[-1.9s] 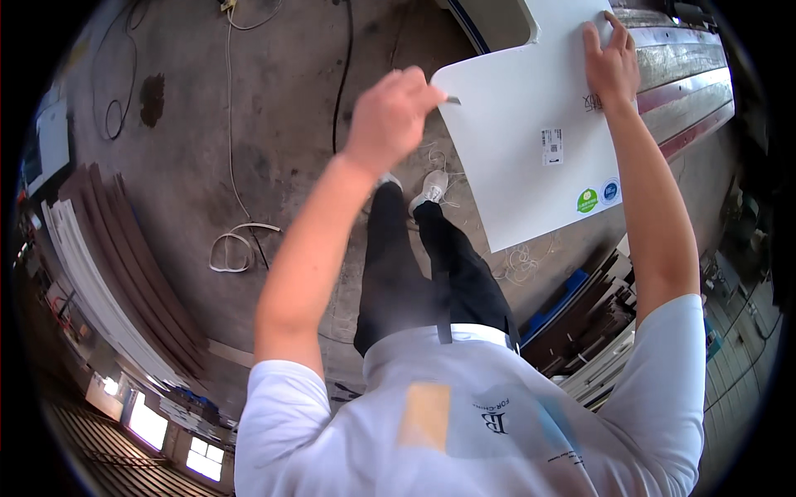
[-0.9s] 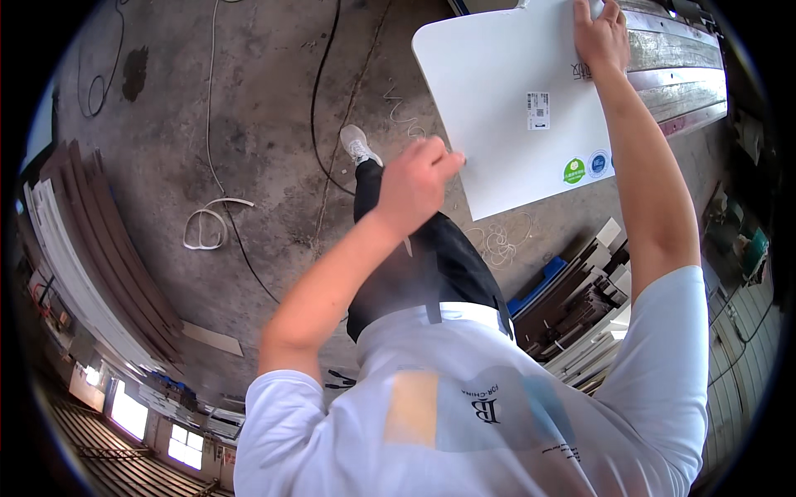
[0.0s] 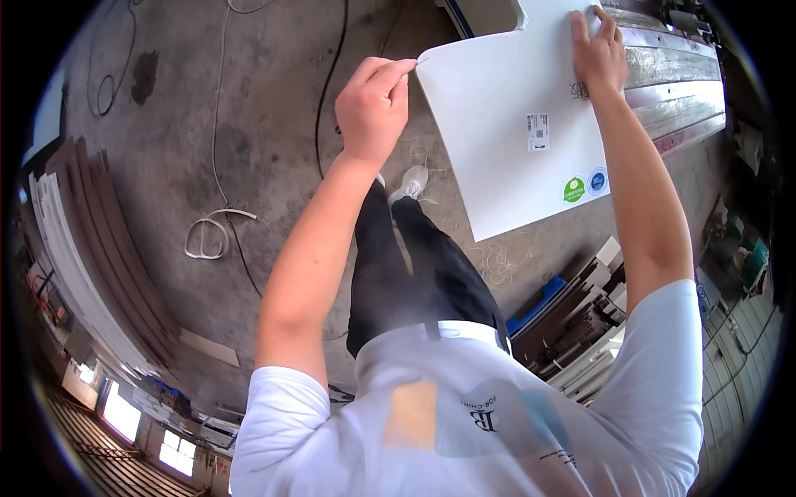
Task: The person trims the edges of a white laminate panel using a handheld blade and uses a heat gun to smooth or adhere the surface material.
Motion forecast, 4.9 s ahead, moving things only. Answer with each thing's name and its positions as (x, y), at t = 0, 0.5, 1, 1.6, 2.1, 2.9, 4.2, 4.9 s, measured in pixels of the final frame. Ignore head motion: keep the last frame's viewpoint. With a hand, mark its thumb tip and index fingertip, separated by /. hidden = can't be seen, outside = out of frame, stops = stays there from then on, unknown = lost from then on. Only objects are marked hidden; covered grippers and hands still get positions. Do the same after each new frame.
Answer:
flat blade with dark handle: (414, 62) (472, 187) (468, 187) (464, 187) (402, 221) (355, 28) (442, 153) (441, 170)
left hand: (405, 78)/(414, 66) (453, 188)/(467, 181) (429, 170)/(433, 163) (453, 193)/(466, 187) (429, 233)/(424, 227) (392, 30)/(383, 41) (463, 154)/(443, 157) (464, 176)/(448, 181)
right hand: (582, 18)/(604, 14) (581, 17)/(604, 14) (585, 18)/(605, 14) (583, 15)/(604, 11) (583, 14)/(604, 12) (579, 20)/(601, 16) (567, 24)/(590, 8) (583, 36)/(608, 21)

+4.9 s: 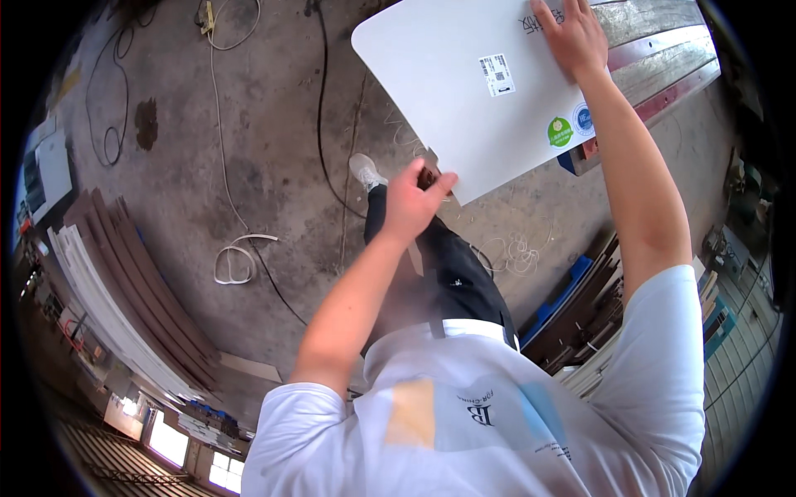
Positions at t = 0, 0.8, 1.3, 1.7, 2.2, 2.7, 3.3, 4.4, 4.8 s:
flat blade with dark handle: (428, 171) (462, 217) (323, 8) outside outside (232, 4) outside outside outside
left hand: (451, 174)/(437, 181) (474, 217)/(457, 218) (370, 23)/(359, 31) (426, 14)/(413, 15) outside (253, 15)/(255, 19) outside unknown
right hand: (542, 5)/outside (544, 6)/outside (542, 10)/outside (541, 15)/outside (535, 23)/outside (531, 16)/(552, 0) outside unknown

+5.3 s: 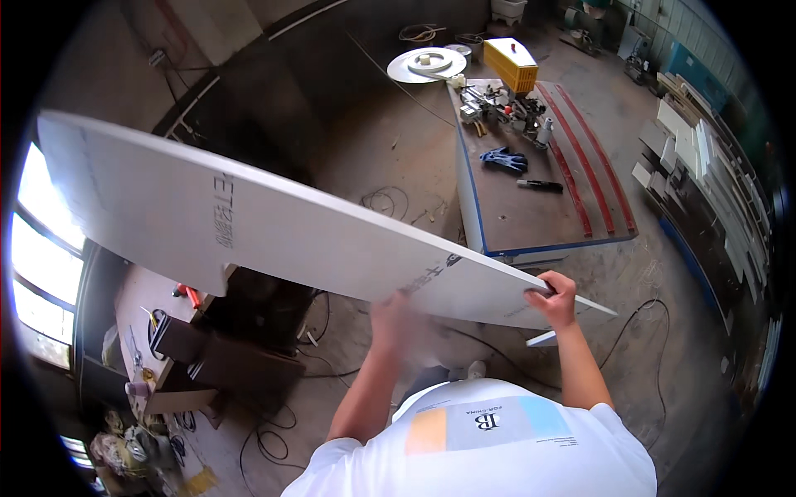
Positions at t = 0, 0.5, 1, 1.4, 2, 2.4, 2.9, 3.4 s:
long white laminate panel: (373, 255) (592, 148) (504, 297) (502, 331) (491, 320) (457, 294) (435, 264) (445, 261)
left hand: (405, 284)/(403, 273) (538, 283)/(517, 252) (386, 355)/(418, 352) (391, 367)/(401, 359) (383, 363)/(395, 350) (342, 315)/(355, 305) (304, 264)/(315, 261) (339, 260)/(348, 262)
right hand: (521, 290)/(534, 284) (604, 223)/(590, 199) (645, 260)/(619, 233) (615, 263)/(605, 272) (680, 290)/(665, 273) (629, 285)/(617, 275) (525, 250)/(516, 247) (498, 244)/(490, 245)

